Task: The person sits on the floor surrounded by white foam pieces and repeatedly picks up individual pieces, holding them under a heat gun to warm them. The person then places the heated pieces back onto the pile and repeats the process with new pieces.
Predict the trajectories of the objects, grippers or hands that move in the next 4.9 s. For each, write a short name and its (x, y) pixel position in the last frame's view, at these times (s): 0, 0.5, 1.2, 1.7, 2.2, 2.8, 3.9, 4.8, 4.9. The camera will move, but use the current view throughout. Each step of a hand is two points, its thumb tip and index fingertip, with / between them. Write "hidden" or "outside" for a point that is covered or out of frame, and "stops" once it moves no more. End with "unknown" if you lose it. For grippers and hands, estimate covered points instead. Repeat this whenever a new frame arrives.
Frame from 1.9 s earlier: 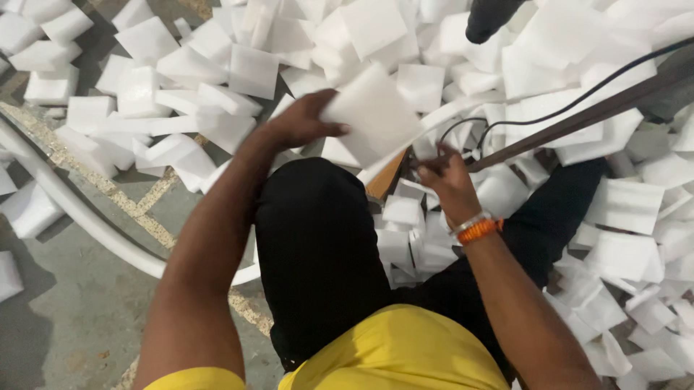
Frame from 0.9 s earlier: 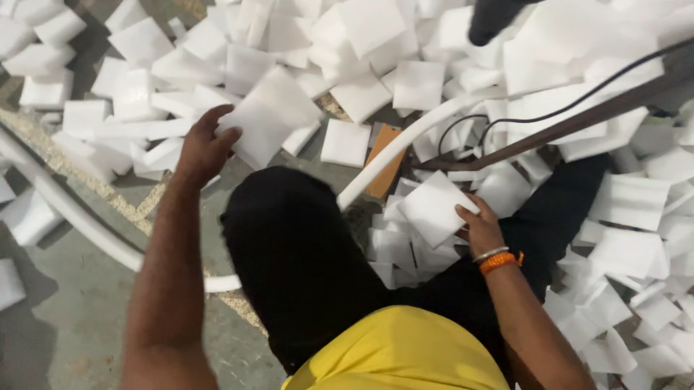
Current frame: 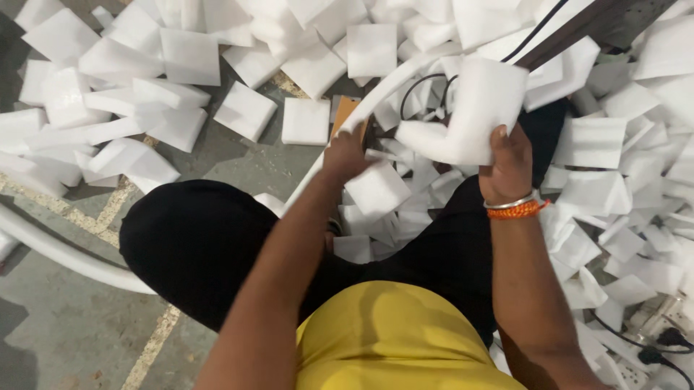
flat white foam square: (377, 190) (391, 172) (362, 139) (359, 127) (364, 51) (359, 5) (367, 109) outside outside
L-shaped white foam piece: (475, 114) (476, 132) (417, 123) (416, 121) (429, 43) outside (430, 111) outside outside
left hand: (387, 156)/(361, 118) (395, 173)/(376, 128) (380, 157)/(356, 101) (374, 138)/(360, 98) (354, 55)/(377, 57) outside (364, 124)/(338, 63) outside outside
right hand: (499, 128)/(485, 103) (489, 146)/(491, 130) (424, 147)/(453, 100) (425, 149)/(448, 105) (446, 75)/(439, 52) (443, 6)/outside (431, 125)/(449, 74) outside outside

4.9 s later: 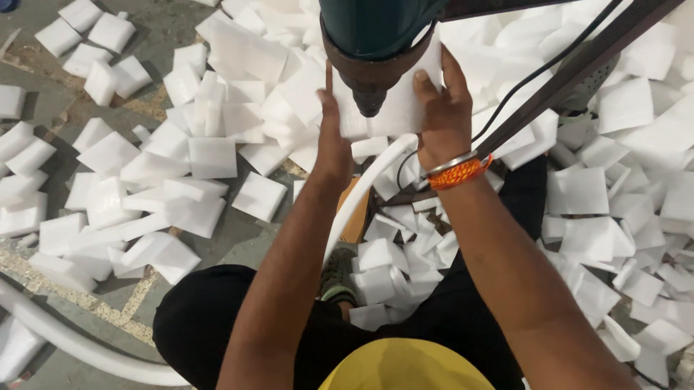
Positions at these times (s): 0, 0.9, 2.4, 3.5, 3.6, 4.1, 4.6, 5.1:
flat white foam square: (350, 117) (358, 212) (352, 175) hidden hidden hidden hidden hidden
L-shaped white foam piece: (403, 103) (396, 204) (394, 166) hidden hidden hidden hidden hidden
flat white foam square: (298, 191) (298, 191) (298, 191) (298, 191) (298, 191) (344, 193) (358, 199) (365, 161)
left hand: (324, 86)/(339, 70) (379, 262)/(345, 182) (360, 182)/(351, 168) (286, 214)/(278, 193) (304, 201)/(292, 181) (329, 227)/(314, 191) (338, 231)/(320, 210) (329, 182)/(305, 177)
right hand: (416, 75)/(430, 42) (424, 187)/(405, 184) (419, 196)/(429, 178) (453, 239)/(460, 232) (464, 237)/(469, 231) (535, 196)/(548, 186) (525, 136)/(528, 136) (613, 192)/(629, 178)

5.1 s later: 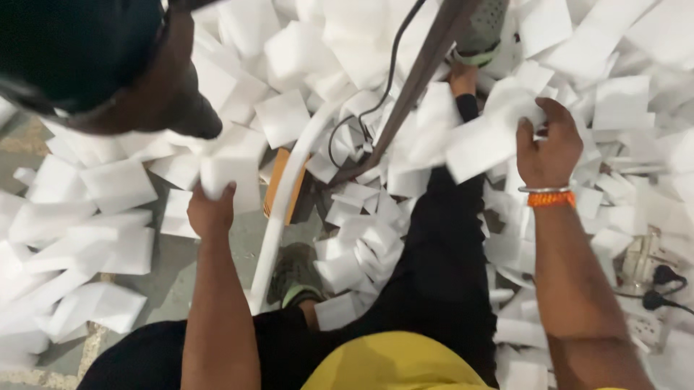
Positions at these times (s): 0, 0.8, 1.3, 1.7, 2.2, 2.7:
flat white foam square: (232, 177) (284, 215) (240, 234) (247, 256) (212, 285) (215, 263)
L-shaped white foam piece: (490, 135) (378, 212) (367, 242) (322, 215) (300, 237) (306, 214)
left hand: (235, 186)/(208, 187) (282, 210)/(256, 192) (255, 225)/(227, 212) (275, 243)/(249, 204) (263, 264)/(236, 196) (241, 235)/(244, 192)
right hand: (521, 125)/(535, 106) (380, 213)/(375, 202) (379, 258)/(369, 227) (348, 235)/(353, 179) (318, 259)/(329, 193) (325, 218)/(327, 172)

